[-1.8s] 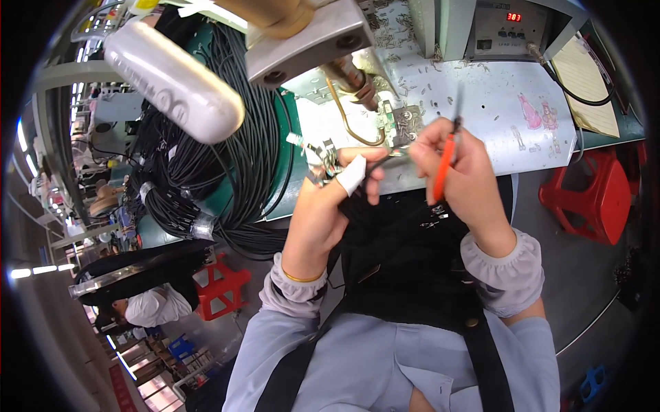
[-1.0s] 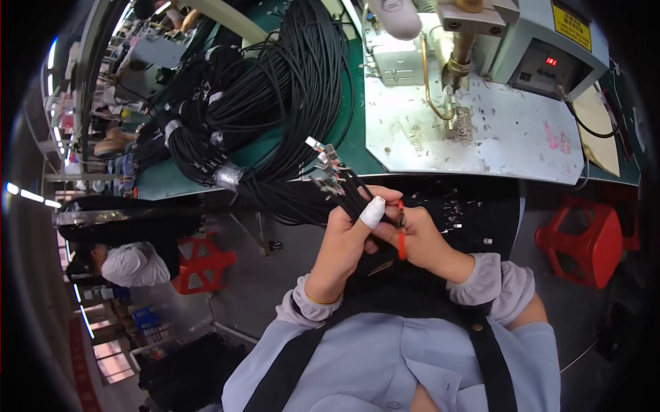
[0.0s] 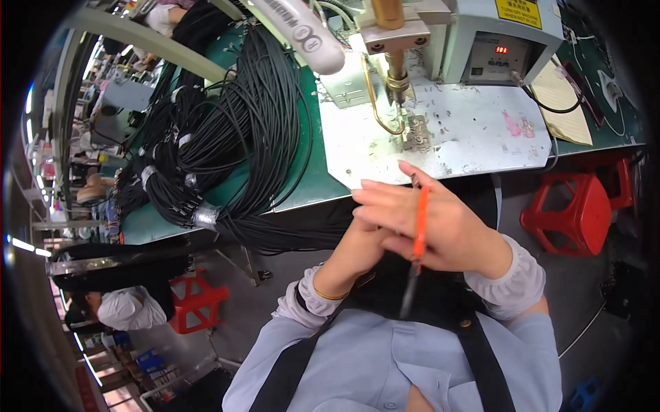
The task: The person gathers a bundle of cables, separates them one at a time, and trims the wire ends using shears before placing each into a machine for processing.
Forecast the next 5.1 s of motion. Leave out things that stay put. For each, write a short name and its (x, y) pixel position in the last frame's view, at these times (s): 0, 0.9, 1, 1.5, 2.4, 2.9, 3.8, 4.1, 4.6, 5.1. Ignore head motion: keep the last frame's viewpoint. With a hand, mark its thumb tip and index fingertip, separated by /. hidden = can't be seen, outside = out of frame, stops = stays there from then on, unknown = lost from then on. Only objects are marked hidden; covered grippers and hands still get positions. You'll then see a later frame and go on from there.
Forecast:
orange-handled shears: (419, 247) (441, 175) (441, 175) (442, 185) (442, 234) (458, 212) (450, 175) (430, 115) (424, 120) (455, 144)
bunch of black cables with metal connectors: (355, 212) (398, 213) (398, 216) (387, 219) (373, 197) (369, 198) (360, 141) (360, 123) (359, 131) (357, 147)
left hand: (406, 209)/(412, 189) (397, 208)/(415, 193) (396, 209)/(415, 195) (395, 219)/(411, 206) (405, 206)/(404, 200) (406, 206)/(405, 196) (392, 146)/(392, 144) (389, 126)/(388, 126) (388, 128)/(378, 130) (392, 152)/(394, 143)
right hand: (403, 224)/(386, 197) (425, 170)/(427, 218) (424, 171)/(429, 219) (420, 187)/(432, 227) (432, 206)/(424, 190) (425, 208)/(424, 201) (423, 176)/(427, 188) (413, 125)/(416, 130) (408, 128)/(412, 128) (429, 142)/(433, 144)

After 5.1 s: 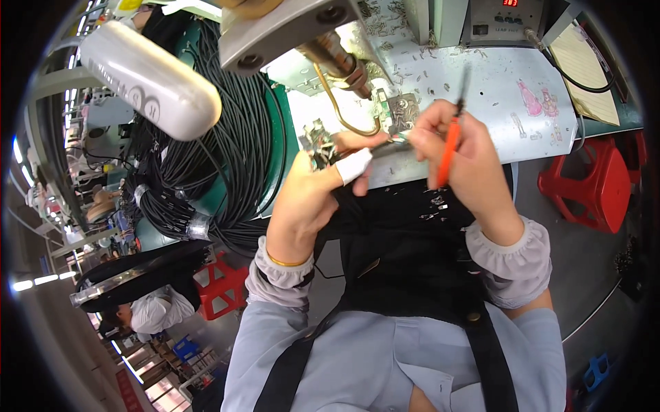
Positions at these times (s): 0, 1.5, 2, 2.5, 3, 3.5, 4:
orange-handled shears: (453, 132) (411, 229) (425, 215) (444, 178) (411, 92) (411, 91) (512, 176)
bunch of black cables with metal connectors: (324, 150) (339, 208) (329, 208) (318, 134) (321, 113) (322, 110) (334, 190)
left hand: (367, 152)/(372, 135) (383, 205)/(379, 194) (376, 205)/(372, 193) (364, 140)/(365, 136) (366, 116)/(358, 114) (367, 118)/(358, 113) (377, 182)/(386, 170)
right hand: (416, 132)/(423, 133) (408, 196)/(401, 191) (404, 222)/(423, 215) (411, 180)/(421, 191) (391, 105)/(394, 107) (393, 106)/(395, 105) (467, 136)/(467, 134)

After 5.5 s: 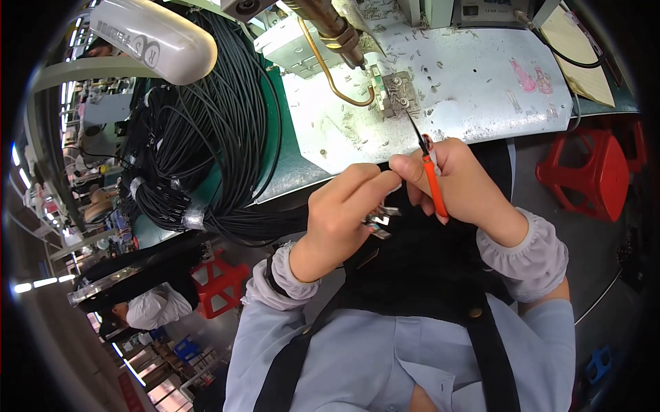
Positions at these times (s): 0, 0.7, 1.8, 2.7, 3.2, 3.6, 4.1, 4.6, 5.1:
orange-handled shears: (428, 163) (423, 156) (451, 189) (416, 191) (423, 76) (409, 70) (413, 72) (423, 171) (430, 152)
bunch of black cables with metal connectors: (377, 219) (353, 183) (345, 198) (337, 179) (321, 94) (319, 98) (319, 97) (372, 193) (360, 205)
left hand: (373, 195)/(393, 174) (378, 204)/(389, 180) (384, 184)/(378, 172) (386, 177)/(380, 162) (356, 95)/(357, 94) (357, 95)/(351, 97) (361, 98)/(360, 93) (393, 186)/(397, 169) (384, 185)/(382, 172)
right hand: (395, 159)/(421, 198) (396, 163)/(419, 205) (408, 187)/(405, 180) (399, 197)/(426, 198) (400, 92)/(406, 101) (391, 86)/(389, 88) (394, 88)/(393, 87) (392, 155)/(396, 150) (398, 176)/(413, 194)

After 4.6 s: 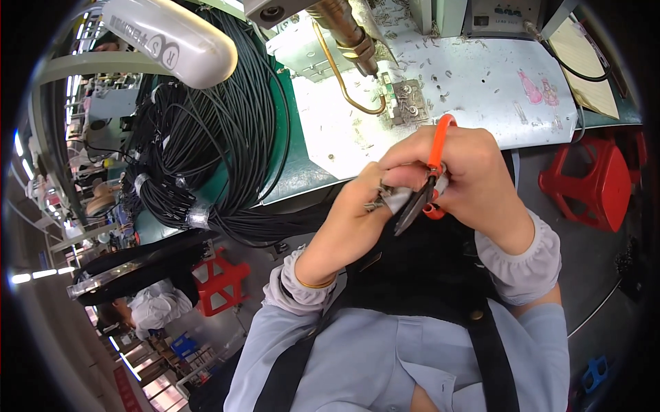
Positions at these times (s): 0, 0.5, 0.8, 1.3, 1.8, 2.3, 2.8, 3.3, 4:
orange-handled shears: (431, 180) (438, 162) (445, 211) (441, 209) (431, 202) (435, 194) (511, 206) (416, 77) (410, 90)
bunch of black cables with metal connectors: (379, 200) (368, 211) (350, 188) (361, 208) (351, 209) (345, 191) (297, 149) (332, 102) (330, 116)
left hand: (400, 193)/(405, 177) (391, 192)/(391, 179) (389, 195)/(384, 185) (398, 193)/(391, 178) (390, 195)/(382, 180) (384, 180)/(377, 168) (329, 143)/(333, 137) (369, 102)/(367, 98) (372, 109)/(364, 111)
right hand: (402, 164)/(405, 158) (406, 184)/(420, 202) (413, 185)/(411, 175) (416, 184)/(416, 181) (410, 209)/(428, 199) (409, 205)/(423, 208) (507, 209)/(509, 207) (394, 87)/(401, 97) (402, 97)/(400, 97)

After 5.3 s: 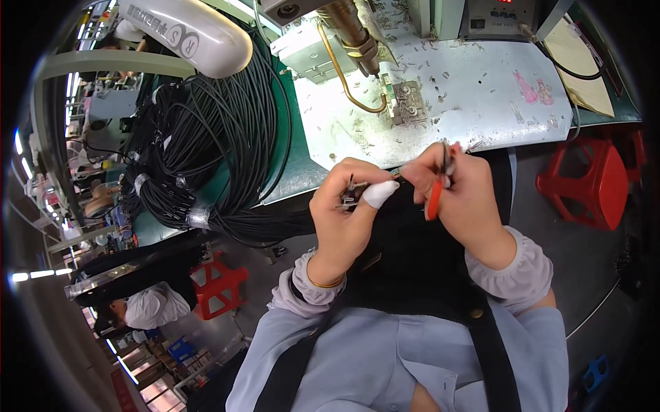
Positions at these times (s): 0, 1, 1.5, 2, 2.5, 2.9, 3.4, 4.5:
orange-handled shears: (441, 177) (442, 188) (420, 199) (448, 145) (411, 80) (412, 79) (448, 131) (436, 155)
bunch of black cables with metal connectors: (351, 196) (352, 195) (347, 198) (332, 119) (328, 101) (327, 100) (346, 169) (373, 200)
left hand: (388, 183)/(379, 173) (391, 190)/(387, 176) (385, 188)/(382, 175) (368, 116)/(370, 110) (368, 100)/(365, 100) (370, 99)/(367, 100) (379, 161)/(384, 152) (401, 194)/(410, 172)
right hand: (407, 170)/(406, 173) (409, 188)/(410, 174) (401, 212)/(426, 205) (417, 148)/(423, 166) (395, 92)/(396, 96) (395, 93)/(397, 95) (411, 137)/(414, 149) (425, 151)/(433, 150)

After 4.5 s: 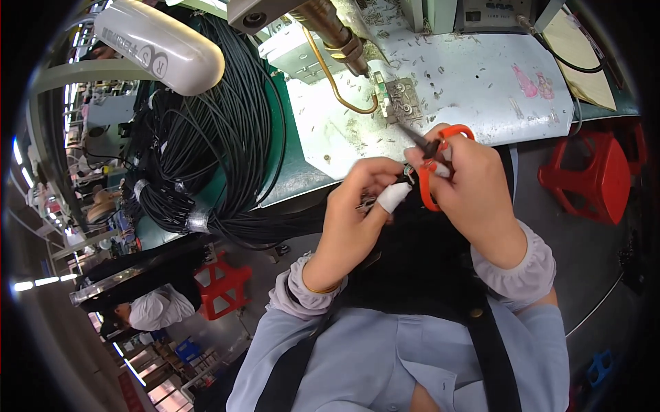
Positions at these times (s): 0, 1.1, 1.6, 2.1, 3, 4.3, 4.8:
orange-handled shears: (433, 154) (428, 233) (436, 207) (428, 193) (407, 79) (431, 177) (427, 176)
bunch of black cables with metal connectors: (369, 202) (357, 215) (342, 214) (340, 177) (324, 115) (363, 211) (345, 210)
left hand: (398, 195)/(407, 172) (394, 200)/(388, 187) (387, 196)/(378, 181) (376, 164)/(373, 153) (362, 105)/(356, 105) (393, 213)/(386, 172) (383, 198)/(376, 184)
right hand: (421, 150)/(429, 149) (421, 195)/(411, 187) (408, 213)/(424, 201) (403, 191)/(415, 197) (394, 91)/(392, 95) (407, 190)/(401, 179) (402, 188)/(410, 206)

